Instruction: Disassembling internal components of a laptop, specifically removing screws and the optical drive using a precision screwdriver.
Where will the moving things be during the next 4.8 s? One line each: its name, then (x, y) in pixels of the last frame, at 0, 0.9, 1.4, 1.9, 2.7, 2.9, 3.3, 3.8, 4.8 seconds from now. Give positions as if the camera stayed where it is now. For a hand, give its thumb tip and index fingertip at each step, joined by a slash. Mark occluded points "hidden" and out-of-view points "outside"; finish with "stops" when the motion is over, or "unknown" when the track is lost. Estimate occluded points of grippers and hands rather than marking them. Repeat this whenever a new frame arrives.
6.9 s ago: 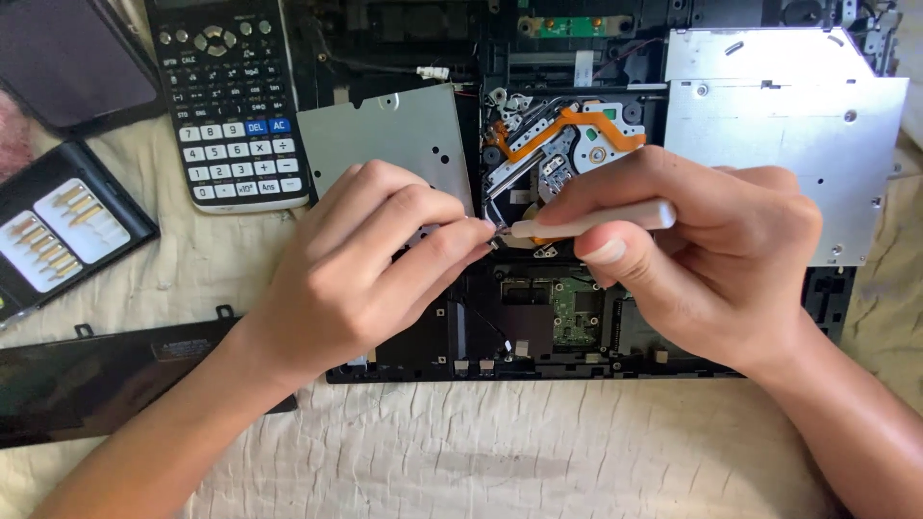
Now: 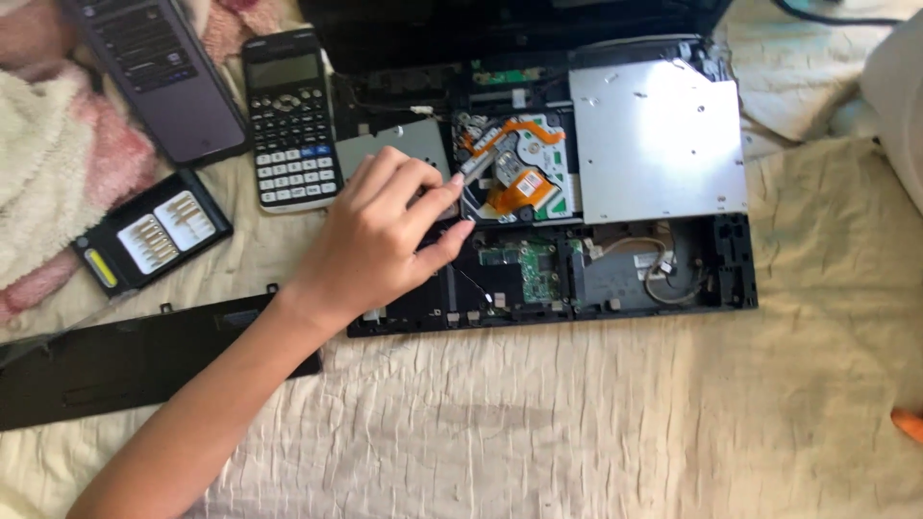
small perforated metal cover plate: (401, 161) (401, 161) (401, 161) (401, 161) (387, 174) (385, 170) (382, 170) (375, 158) outside
left hand: (468, 221)/(455, 186) (460, 209)/(449, 171) (416, 160)/(420, 132) (386, 183)/(322, 112) (362, 164)/(322, 154) (367, 151)/(312, 170) (348, 178)/(305, 164) (334, 153)/(312, 158) (291, 7)/(320, 31)

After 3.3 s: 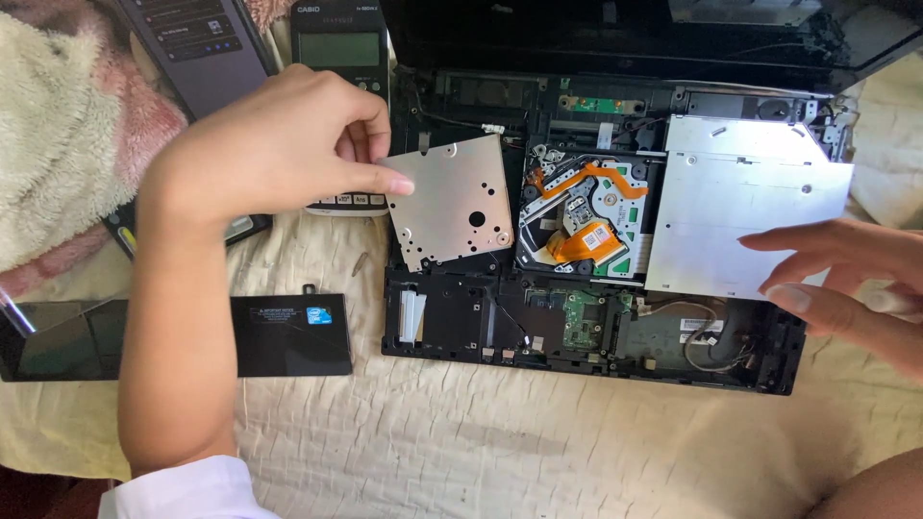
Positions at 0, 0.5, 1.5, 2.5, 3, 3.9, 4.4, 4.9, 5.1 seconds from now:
white precision screwdriver: (892, 304) (882, 285) hidden (916, 192) (800, 206) (728, 216) (722, 215) (715, 217) (706, 221)
small perforated metal cover plate: (448, 202) (446, 199) (551, 126) (687, 207) (629, 207) (603, 210) (597, 209) stops
left hand: (407, 196)/(362, 173) (398, 175)/(374, 177) (411, 112)/(433, 120) (563, 162)/(571, 130) (576, 215)/(573, 170) (549, 215)/(545, 168) (545, 212)/(546, 151) (538, 202)/(548, 146) (537, 200)/(549, 146)
right hand: (773, 288)/(741, 238) (771, 275)/(746, 226) (816, 247)/(750, 224) (768, 168)/(776, 142) (682, 190)/(691, 151) (651, 207)/(647, 156) (646, 203)/(644, 152) (635, 223)/(640, 150) (639, 225)/(640, 153)

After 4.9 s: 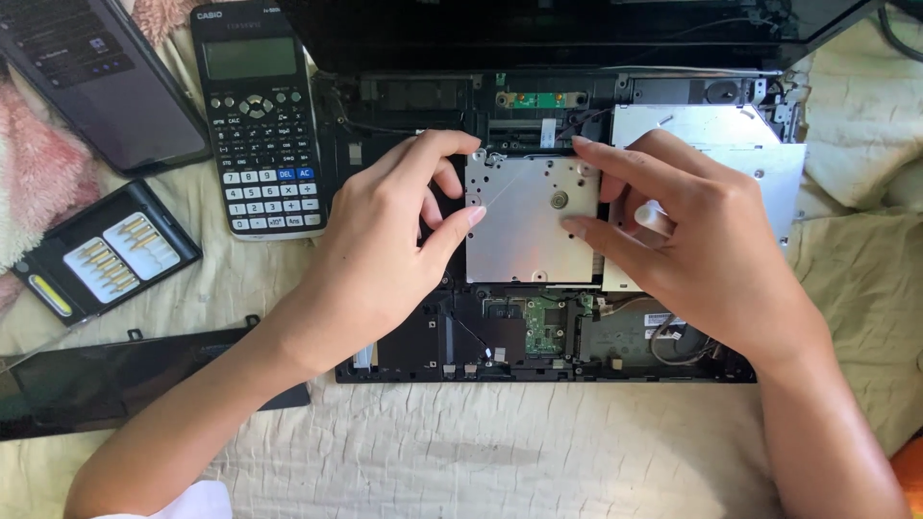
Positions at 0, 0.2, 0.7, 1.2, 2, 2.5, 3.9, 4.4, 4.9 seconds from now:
white precision screwdriver: (653, 218) (646, 222) (638, 231) (653, 224) (649, 232) (642, 231) (652, 224) stops
left hand: (473, 214)/(476, 154) (472, 211)/(477, 154) (521, 265)/(500, 141) (511, 268)/(515, 148) (504, 261)/(514, 144) (495, 265)/(510, 145) (486, 270)/(501, 136) (485, 269)/(491, 131) (482, 267)/(492, 135)
right hand: (575, 228)/(573, 151) (580, 230)/(573, 154) (577, 234)/(556, 163) (583, 223)/(589, 146) (586, 235)/(608, 212) (590, 230)/(596, 227) (578, 228)/(599, 178) (569, 235)/(589, 159) (568, 236)/(589, 157)

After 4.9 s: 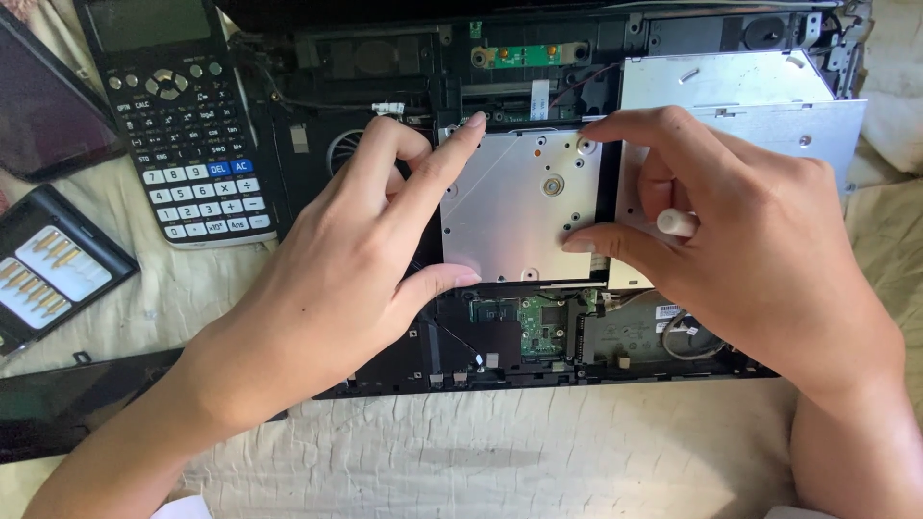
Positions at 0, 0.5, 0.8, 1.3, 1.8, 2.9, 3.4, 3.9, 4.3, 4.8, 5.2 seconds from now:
white precision screwdriver: (676, 223) (681, 223) (684, 223) (686, 228) (689, 226) (526, 351) (481, 303) (531, 312) (639, 327) (598, 313) (594, 309)
small perforated metal cover plate: (519, 206) (521, 208) (522, 207) (526, 210) (522, 210) (508, 225) (509, 217) (513, 216) (517, 213) stops
left hand: (472, 281)/(476, 122) (476, 282)/(472, 119) (478, 278)/(458, 105) (445, 253)/(489, 196) (448, 225)/(473, 209) (473, 251)/(441, 237) (461, 211)/(459, 208) (461, 216)/(474, 184) (431, 214)/(532, 226) (442, 223)/(530, 223) (494, 267)/(526, 226)
right hand: (574, 239)/(599, 141) (578, 237)/(596, 142) (583, 236)/(599, 142) (585, 238)/(598, 151) (580, 245)/(592, 151) (494, 361)/(500, 300) (442, 306)/(455, 284) (492, 318)/(508, 282) (578, 334)/(596, 295) (543, 328)/(570, 292) (539, 324)/(567, 288)

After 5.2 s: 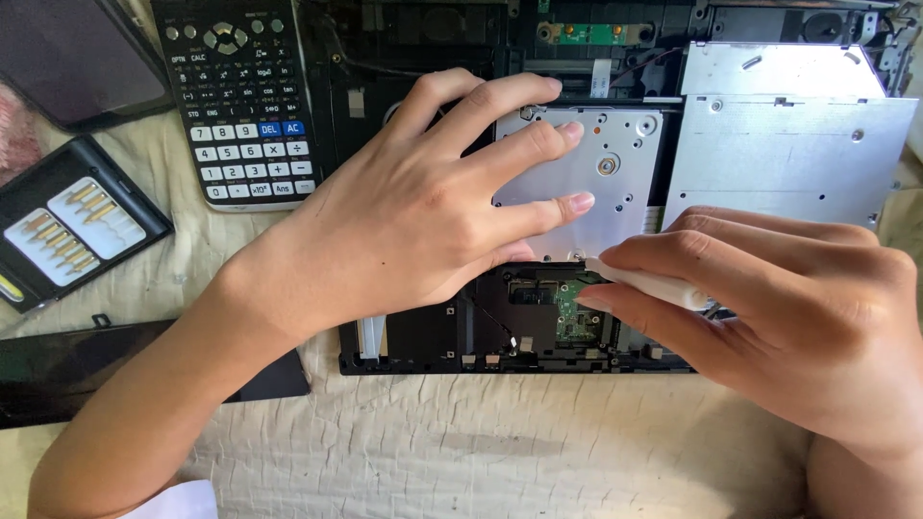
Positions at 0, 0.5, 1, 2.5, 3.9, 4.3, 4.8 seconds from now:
white precision screwdriver: (649, 283) (640, 279) (629, 285) (626, 291) (597, 283) (581, 277) (579, 276)
right hand: (588, 297)/(621, 260) (579, 291)/(627, 261) (571, 277)/(650, 293) (572, 293)/(632, 288) (616, 316)/(605, 286) (586, 284)/(605, 274) (597, 295)/(605, 290)

